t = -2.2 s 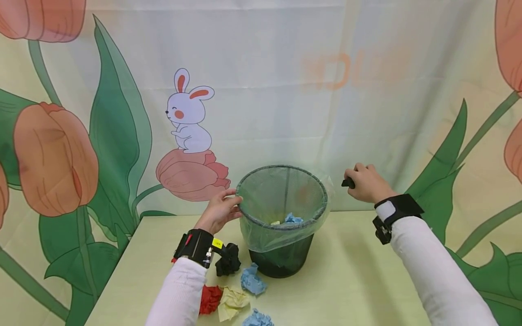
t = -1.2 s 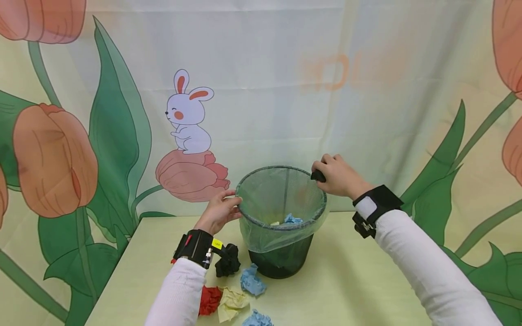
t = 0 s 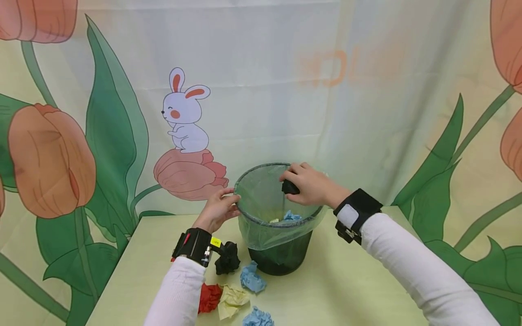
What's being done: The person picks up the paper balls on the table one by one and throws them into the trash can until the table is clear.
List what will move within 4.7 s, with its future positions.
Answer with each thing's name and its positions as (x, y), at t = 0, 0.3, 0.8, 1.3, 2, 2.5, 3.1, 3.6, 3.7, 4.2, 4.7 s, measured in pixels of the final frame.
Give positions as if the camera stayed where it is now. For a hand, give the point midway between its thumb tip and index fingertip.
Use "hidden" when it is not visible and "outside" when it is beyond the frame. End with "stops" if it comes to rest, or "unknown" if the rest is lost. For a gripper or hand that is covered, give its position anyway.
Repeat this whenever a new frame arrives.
right hand: (276, 186) (274, 186) (275, 187) (278, 183) (295, 176) (305, 180) (309, 183) (310, 189) stops

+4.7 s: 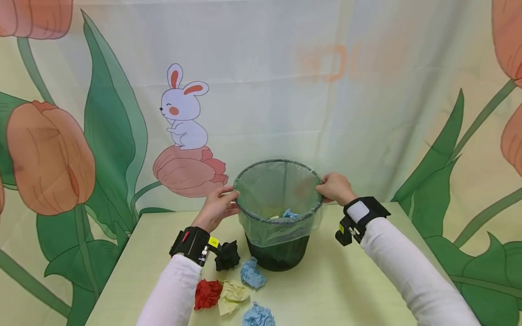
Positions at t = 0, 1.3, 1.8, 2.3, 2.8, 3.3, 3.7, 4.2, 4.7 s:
left hand: (234, 187) (229, 216) (248, 251) (266, 286) (275, 303) (271, 305) (266, 306) (265, 305) (266, 297)

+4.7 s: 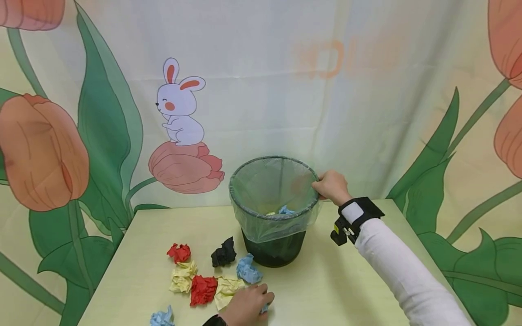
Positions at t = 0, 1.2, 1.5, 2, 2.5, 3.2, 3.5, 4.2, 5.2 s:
blue crumpled paper ball: (263, 308) (274, 275) (274, 261) (270, 234) (266, 205) (262, 179) (263, 174) (267, 174) hidden
left hand: (262, 293) (273, 260) (272, 247) (269, 223) (263, 201) (258, 178) (260, 175) (264, 175) (260, 178)

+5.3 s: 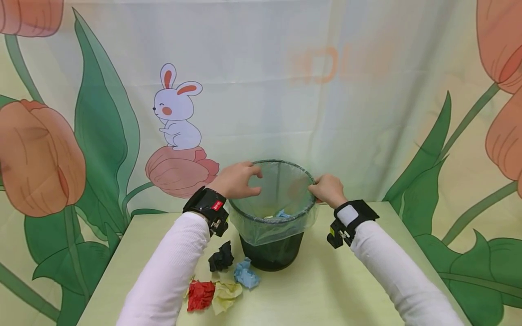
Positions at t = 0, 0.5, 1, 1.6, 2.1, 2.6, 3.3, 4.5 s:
yellow crumpled paper ball: (227, 295) (227, 295) (227, 295) (227, 295) (227, 295) (227, 295) (227, 295) (236, 289)
left hand: (256, 182) (250, 188) (247, 200) (236, 220) (234, 239) (237, 259) (234, 278) (235, 275)

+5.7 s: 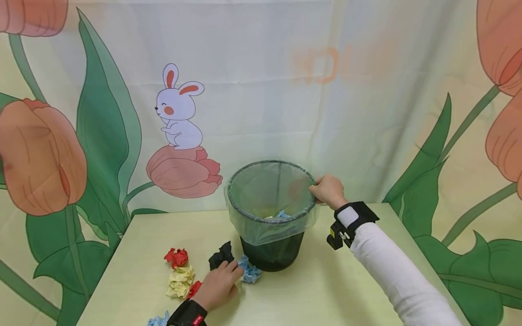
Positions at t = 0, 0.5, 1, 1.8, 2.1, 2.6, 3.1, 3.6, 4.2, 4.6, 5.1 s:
yellow crumpled paper ball: (237, 281) (233, 269) (223, 248) (215, 218) (214, 208) (217, 192) (224, 182) (239, 177) (255, 173) (257, 176) (258, 178)
left hand: (235, 267) (231, 256) (223, 238) (215, 214) (214, 205) (216, 191) (222, 181) (235, 176) (250, 172) (253, 175) (256, 177)

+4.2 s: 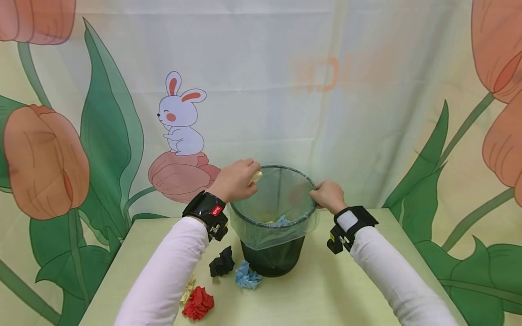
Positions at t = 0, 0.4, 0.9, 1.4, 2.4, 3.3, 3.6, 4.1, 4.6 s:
left hand: (250, 177) (254, 180) (257, 181) (258, 184) (249, 195) (223, 222) (217, 242) (207, 263) (191, 295)

